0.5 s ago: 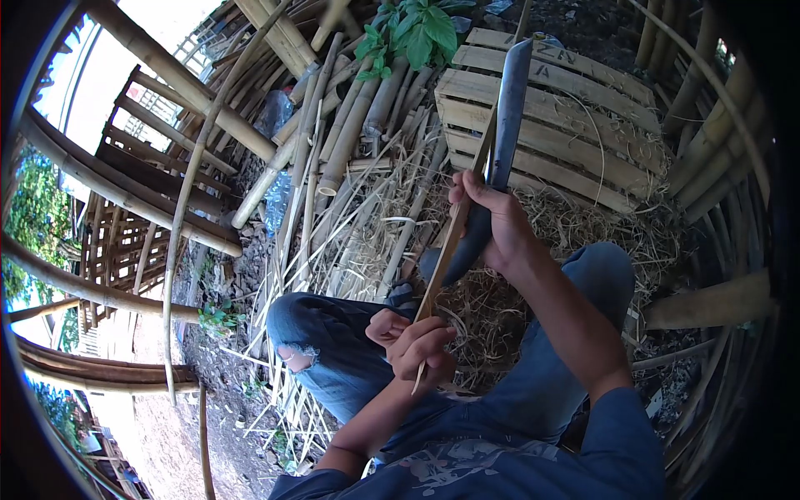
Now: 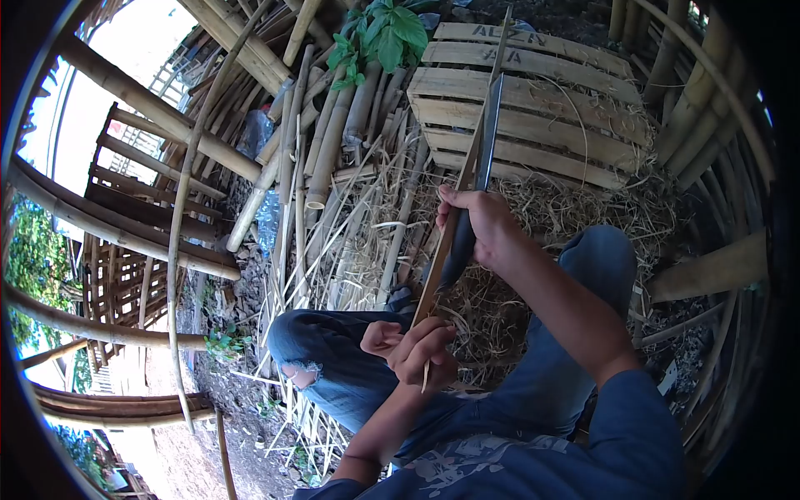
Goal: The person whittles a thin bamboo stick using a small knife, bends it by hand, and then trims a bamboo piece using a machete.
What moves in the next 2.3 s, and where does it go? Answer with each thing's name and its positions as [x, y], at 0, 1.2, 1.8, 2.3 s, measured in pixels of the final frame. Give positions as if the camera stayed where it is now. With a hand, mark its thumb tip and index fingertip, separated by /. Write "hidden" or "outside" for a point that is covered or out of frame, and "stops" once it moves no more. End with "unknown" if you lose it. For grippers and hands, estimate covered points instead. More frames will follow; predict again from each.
machete with dark handle: [484, 169] [481, 141] [457, 106] [355, 267]
long flat bamboo strip: [471, 162] [466, 141] [429, 104] [413, 114]
left hand: [445, 346]/[445, 330] [417, 280]/[413, 258] [414, 242]/[431, 255] [409, 256]/[416, 257]
right hand: [443, 188]/[444, 201] [439, 189]/[442, 196] [451, 204]/[467, 204] [452, 267]/[448, 254]

